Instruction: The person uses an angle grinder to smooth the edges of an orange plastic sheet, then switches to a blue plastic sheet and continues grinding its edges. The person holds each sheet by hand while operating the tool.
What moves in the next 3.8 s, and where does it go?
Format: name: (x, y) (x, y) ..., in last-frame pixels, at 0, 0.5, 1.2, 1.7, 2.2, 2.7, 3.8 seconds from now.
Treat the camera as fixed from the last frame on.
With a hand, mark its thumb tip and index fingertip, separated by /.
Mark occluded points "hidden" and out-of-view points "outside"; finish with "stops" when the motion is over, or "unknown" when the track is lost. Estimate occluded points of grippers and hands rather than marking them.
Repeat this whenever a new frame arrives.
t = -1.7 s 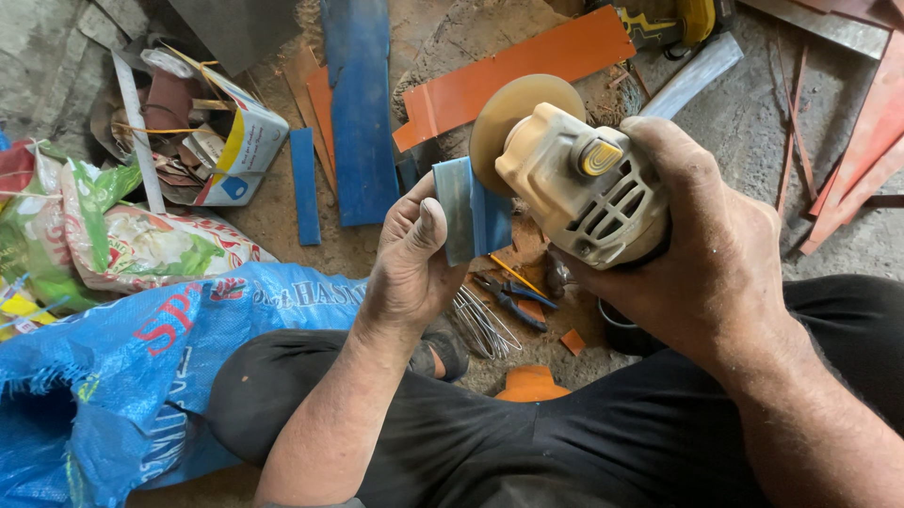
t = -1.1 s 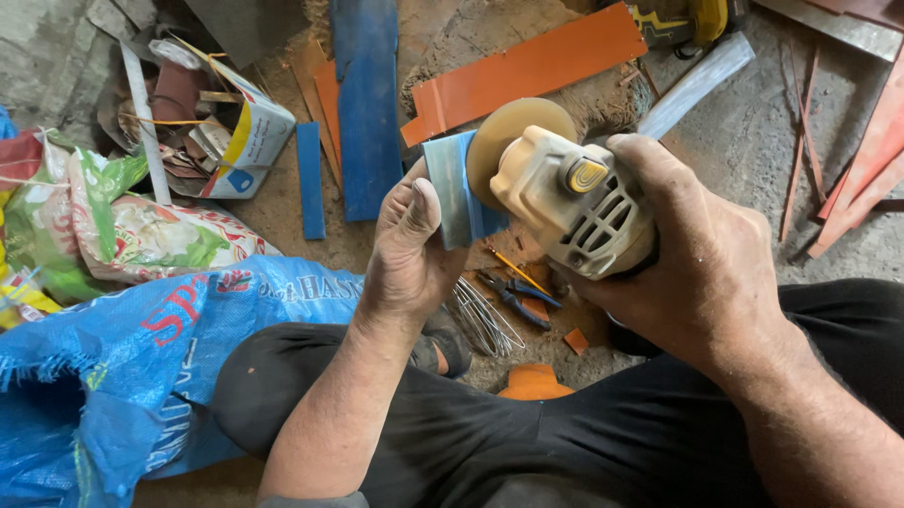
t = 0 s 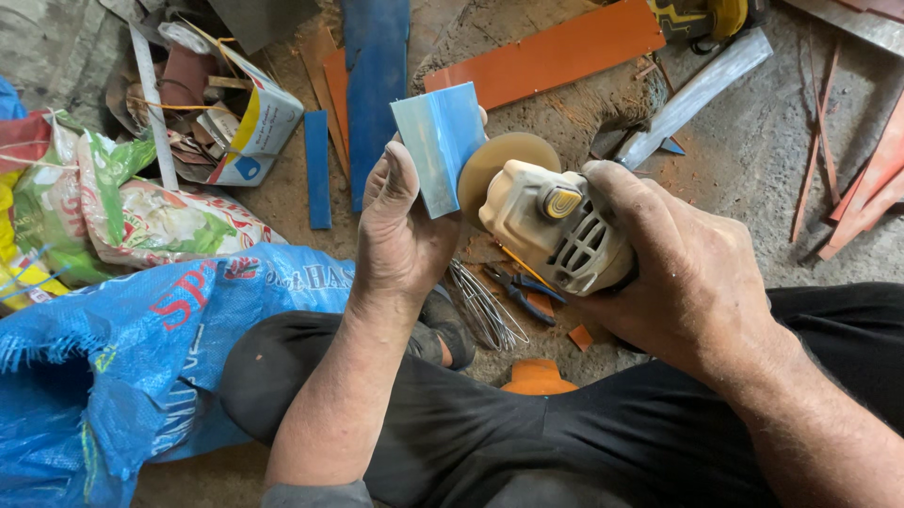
small blue plastic piece: (442, 147) (449, 151) (467, 180) (474, 187) stops
angle grinder: (551, 223) (556, 213) (574, 188) (586, 175) stops
left hand: (386, 150)/(450, 118) (398, 152)/(457, 123) (424, 174)/(477, 137) (437, 187)/(482, 144) (441, 192)/(485, 151) (438, 193)/(482, 149) (442, 193)/(475, 152)
right hand: (554, 299)/(596, 170) (566, 292)/(604, 157) (564, 260)/(628, 129) (573, 251)/(646, 117) (573, 247)/(649, 119) (570, 249)/(649, 116) (560, 251)/(645, 121)

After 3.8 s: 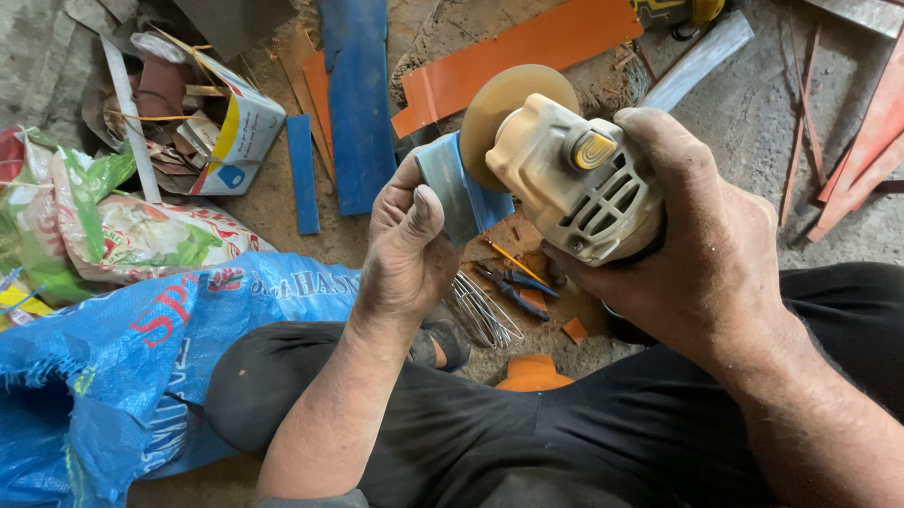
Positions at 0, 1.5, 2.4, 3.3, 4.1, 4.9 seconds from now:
small blue plastic piece: (460, 188) (448, 170) (434, 165) (427, 158) (419, 151) (407, 146)
angle grinder: (572, 176) (565, 182) (555, 188) (550, 191) (548, 196) (542, 204)
left hand: (425, 198)/(459, 153) (415, 189)/(444, 140) (401, 187)/(438, 123) (390, 184)/(425, 124) (383, 181)/(422, 122) (368, 179)/(413, 123)
right hand: (550, 253)/(631, 116) (554, 257)/(625, 125) (548, 258)/(610, 124) (543, 268)/(605, 131) (541, 268)/(601, 136) (542, 279)/(592, 148)

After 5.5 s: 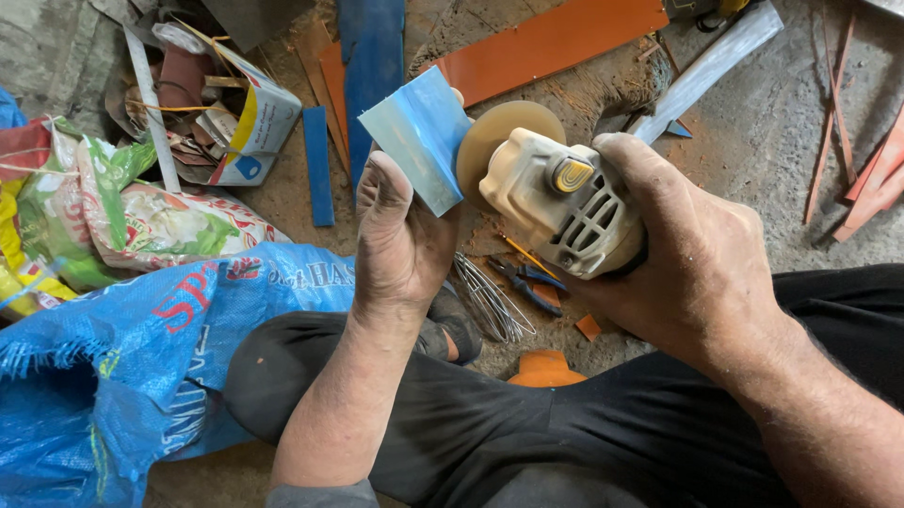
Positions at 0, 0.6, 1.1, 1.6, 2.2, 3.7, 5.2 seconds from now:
small blue plastic piece: (420, 138) (416, 140) (420, 142) (425, 146) (426, 150) (435, 158) (433, 139)
angle grinder: (557, 199) (552, 201) (554, 200) (555, 199) (555, 201) (636, 142) (562, 202)
left hand: (378, 166)/(426, 115) (377, 165)/(423, 117) (381, 170)/(429, 118) (387, 171)/(438, 117) (385, 173)/(439, 119) (369, 152)/(434, 103) (390, 163)/(440, 96)
right hand: (559, 272)/(607, 140) (557, 274)/(600, 145) (555, 269)/(604, 144) (558, 280)/(607, 144) (559, 272)/(603, 144) (589, 228)/(687, 91) (567, 271)/(607, 148)

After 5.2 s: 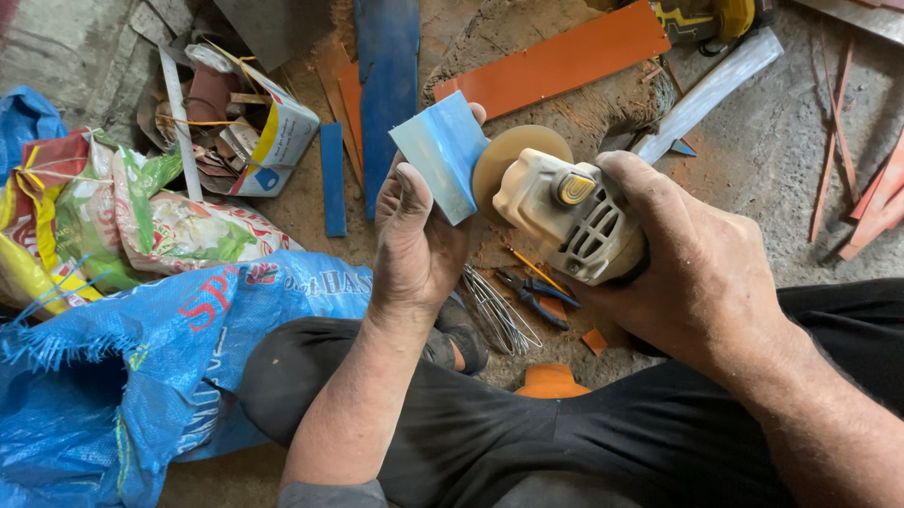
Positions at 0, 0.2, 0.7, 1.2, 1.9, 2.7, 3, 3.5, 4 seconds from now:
small blue plastic piece: (442, 154) (442, 157) (464, 180) (444, 189) (431, 209) (428, 222) (431, 221) (417, 216) (407, 196)
angle grinder: (564, 213) (562, 214) (596, 185) (603, 166) (615, 141) (661, 141) (662, 139) (656, 146) (595, 198)
left hand: (403, 174)/(449, 115) (408, 177)/(451, 118) (413, 188)/(436, 134) (405, 182)/(441, 153) (392, 179)/(426, 178) (376, 191)/(424, 148) (381, 186)/(424, 151) (354, 197)/(391, 140) (335, 181)/(397, 132)
right hand: (568, 279)/(604, 162) (568, 280)/(606, 161) (571, 254)/(635, 143) (573, 240)/(637, 129) (577, 221)/(646, 107) (601, 221)/(695, 102) (599, 227)/(693, 103) (593, 232)/(683, 104) (571, 269)/(640, 143)

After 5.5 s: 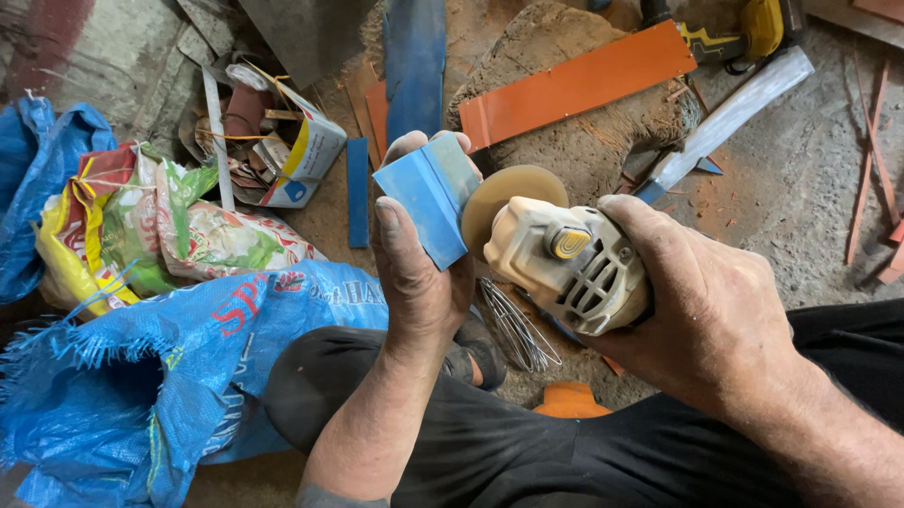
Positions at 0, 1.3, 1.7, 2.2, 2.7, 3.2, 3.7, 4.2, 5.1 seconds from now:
small blue plastic piece: (429, 199) (442, 203) (450, 207) (461, 217) (470, 226) (474, 234) (472, 231) (422, 204) (430, 202)
angle grinder: (559, 262) (561, 254) (565, 249) (569, 242) (575, 236) (580, 231) (594, 218) (567, 258) (556, 265)
left hand: (378, 208)/(421, 149) (402, 215)/(458, 152) (420, 218)/(464, 161) (425, 224)/(473, 174) (440, 232)/(479, 181) (444, 238)/(482, 189) (425, 231)/(483, 193) (361, 200)/(430, 155) (386, 208)/(431, 160)
right hand: (561, 323)/(607, 197) (574, 308)/(615, 187) (567, 308)/(621, 185) (564, 303)/(632, 182) (564, 309)/(639, 177) (577, 300)/(646, 171) (576, 294)/(663, 158) (563, 324)/(624, 195) (550, 324)/(607, 206)

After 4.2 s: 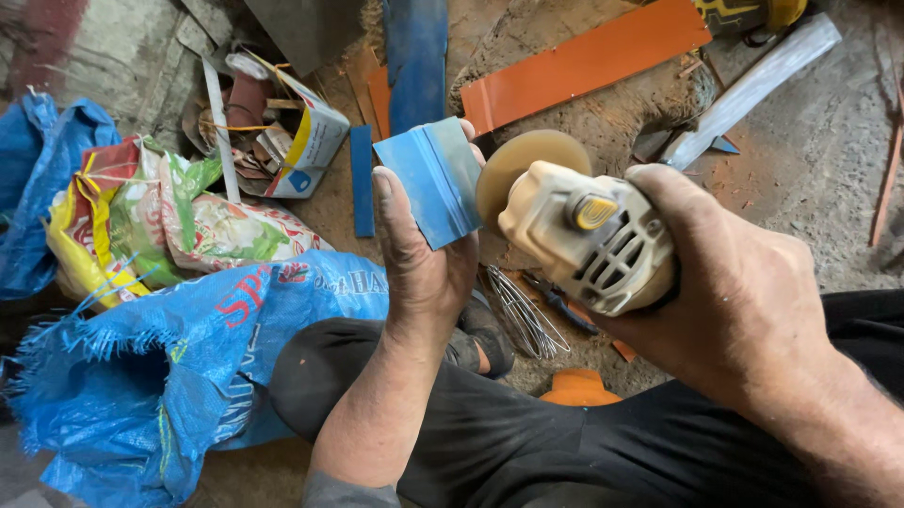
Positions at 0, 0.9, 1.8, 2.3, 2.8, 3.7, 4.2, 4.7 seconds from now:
small blue plastic piece: (432, 181) (440, 178) (439, 177) (443, 181) stops
left hand: (370, 175)/(439, 130) (395, 183)/(441, 135) (394, 183)/(435, 140) (400, 189)/(449, 146) (403, 186)/(453, 138) (409, 184)/(458, 139) (415, 183)/(465, 144) (405, 186)/(454, 132)
right hand: (575, 302)/(643, 167) (562, 302)/(624, 179) (565, 302)/(619, 178) (569, 304)/(620, 175) (568, 297)/(624, 177) (569, 298)/(624, 173) (574, 293)/(630, 167) (571, 298)/(625, 173)

